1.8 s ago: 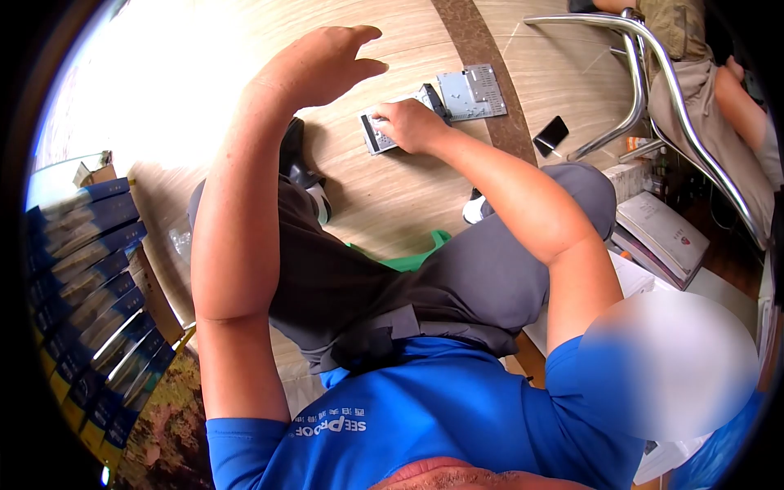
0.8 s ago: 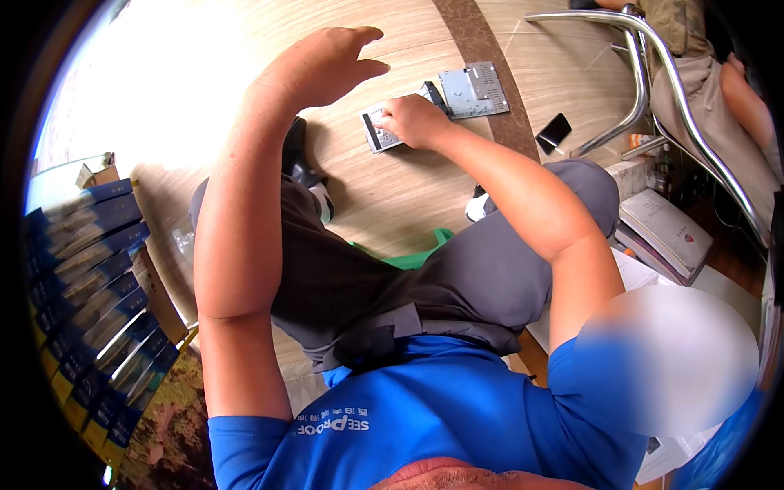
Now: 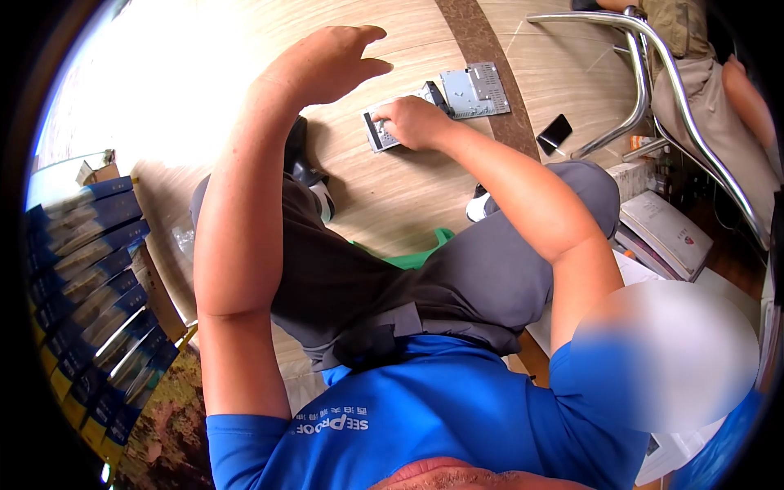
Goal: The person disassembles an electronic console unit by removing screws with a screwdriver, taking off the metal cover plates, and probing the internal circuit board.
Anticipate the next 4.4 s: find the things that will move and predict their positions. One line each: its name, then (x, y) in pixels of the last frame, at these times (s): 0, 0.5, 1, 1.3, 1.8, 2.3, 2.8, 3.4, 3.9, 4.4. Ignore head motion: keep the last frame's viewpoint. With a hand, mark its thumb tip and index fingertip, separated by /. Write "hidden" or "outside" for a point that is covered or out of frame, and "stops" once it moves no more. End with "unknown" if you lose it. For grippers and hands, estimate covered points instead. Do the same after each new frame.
left hand: (384, 63)/(379, 32) (385, 66)/(383, 34) (385, 69)/(378, 36) (384, 73)/(379, 40) (392, 78)/(384, 45) (388, 80)/(384, 45) (391, 78)/(385, 44) (383, 78)/(379, 46) (382, 72)/(373, 47) (373, 75)/(371, 42)

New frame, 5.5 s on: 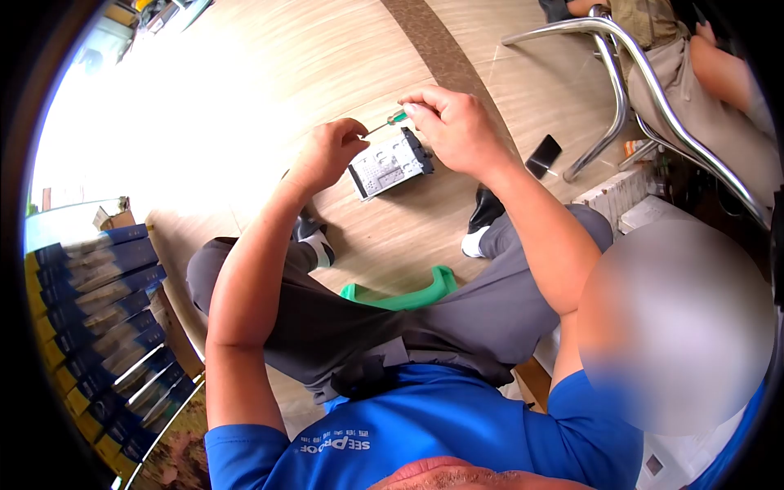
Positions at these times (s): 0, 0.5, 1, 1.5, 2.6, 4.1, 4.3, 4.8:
green-handled screwdriver: (392, 120) (434, 108) (436, 79) hidden hidden (453, 108) (417, 106) (362, 142)
left hand: (364, 145)/(362, 135) (363, 121)/(363, 125) (395, 69)/(409, 86) (385, 19)/(399, 35) (308, 52)/(329, 52) (296, 50)/(304, 49) (272, 60)/(284, 52) (290, 39)/(294, 36)
right hand: (409, 106)/(406, 103) (445, 77)/(441, 87) (429, 45)/(415, 55) (398, 26)/(385, 23) (416, 78)/(421, 76) (450, 96)/(451, 93) (412, 101)/(416, 96) (361, 145)/(361, 137)

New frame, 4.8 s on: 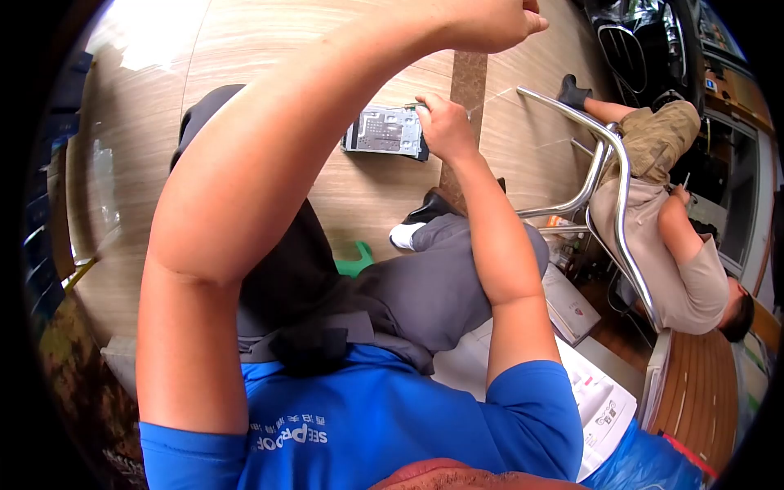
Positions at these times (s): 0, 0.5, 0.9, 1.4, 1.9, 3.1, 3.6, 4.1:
green-handled screwdriver: (416, 105) (400, 108) (397, 108) (387, 109) hidden (394, 109) stops
left hand: (543, 22)/(526, 11) (538, 28)/(519, 19) (536, 27)/(517, 19) (533, 32)/(515, 24) (528, 40)/(514, 29) (520, 41)/(501, 32) (513, 41)/(497, 32) (521, 45)/(503, 33)
right hand: (417, 108)/(418, 99) (400, 111)/(403, 106) (395, 110)/(403, 110) (386, 112)/(393, 112) (393, 114)/(392, 113) (394, 109)/(392, 101) (396, 108)/(394, 99) (399, 107)/(398, 106)

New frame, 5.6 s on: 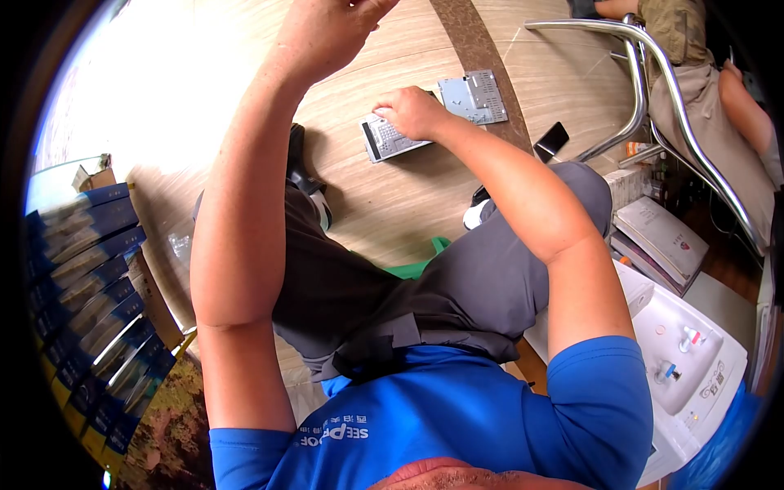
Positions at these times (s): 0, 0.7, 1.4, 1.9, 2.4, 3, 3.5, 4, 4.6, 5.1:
right hand: (375, 114)/(374, 110) (383, 107)/(386, 102) (380, 111)/(379, 103) (381, 110)/(384, 102) (384, 105)/(385, 100) (383, 108)/(385, 102) (386, 107)/(390, 103) (379, 109)/(384, 106) (384, 105)/(388, 101) (381, 110)/(382, 105)

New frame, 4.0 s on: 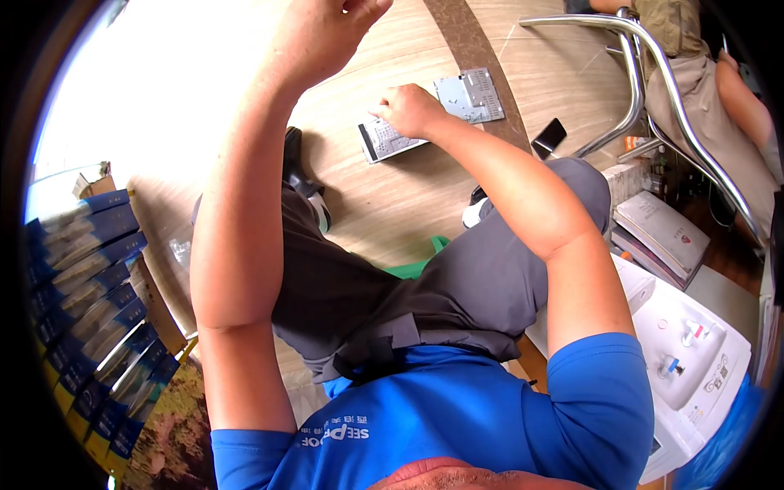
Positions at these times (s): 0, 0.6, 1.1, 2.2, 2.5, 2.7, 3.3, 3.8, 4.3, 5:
left hand: (383, 1)/outside (384, 4)/outside (386, 6)/outside (392, 10)/outside (388, 12)/(379, 3) (393, 11)/(381, 4) (391, 20)/(380, 8) (391, 27)/(385, 10) stops

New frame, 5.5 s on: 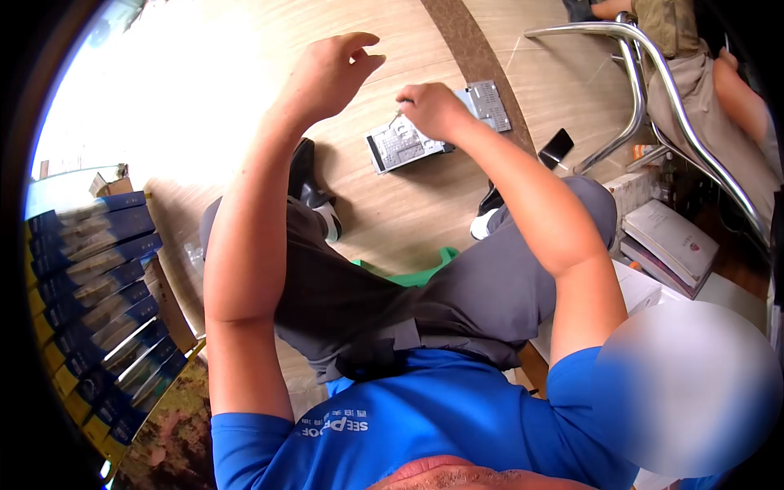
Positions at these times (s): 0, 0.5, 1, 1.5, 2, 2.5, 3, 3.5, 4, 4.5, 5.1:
green-handled screwdriver: (401, 110) (437, 79) (448, 71) (442, 71) (471, 62) (448, 62) (480, 49) hidden hidden hidden (466, 90)
left hand: (378, 60)/(373, 41) (394, 116)/(383, 91) (403, 103)/(400, 95) (403, 98)/(401, 100) (405, 69)/(402, 89) (429, 41)/(445, 58) (439, 29)/(453, 50) (468, 44)/(465, 55) (430, 43)/(425, 53) (397, 50)/(390, 54) (390, 59)/(385, 60)
right hand: (404, 105)/(401, 101) (452, 64)/(447, 65) (462, 58)/(457, 58) (457, 57)/(452, 56) (484, 34)/(468, 41) (441, 37)/(430, 45) (464, 43)/(451, 40) (476, 70)/(480, 71) (476, 134)/(476, 135) (468, 128)/(468, 126) (470, 91)/(467, 80)

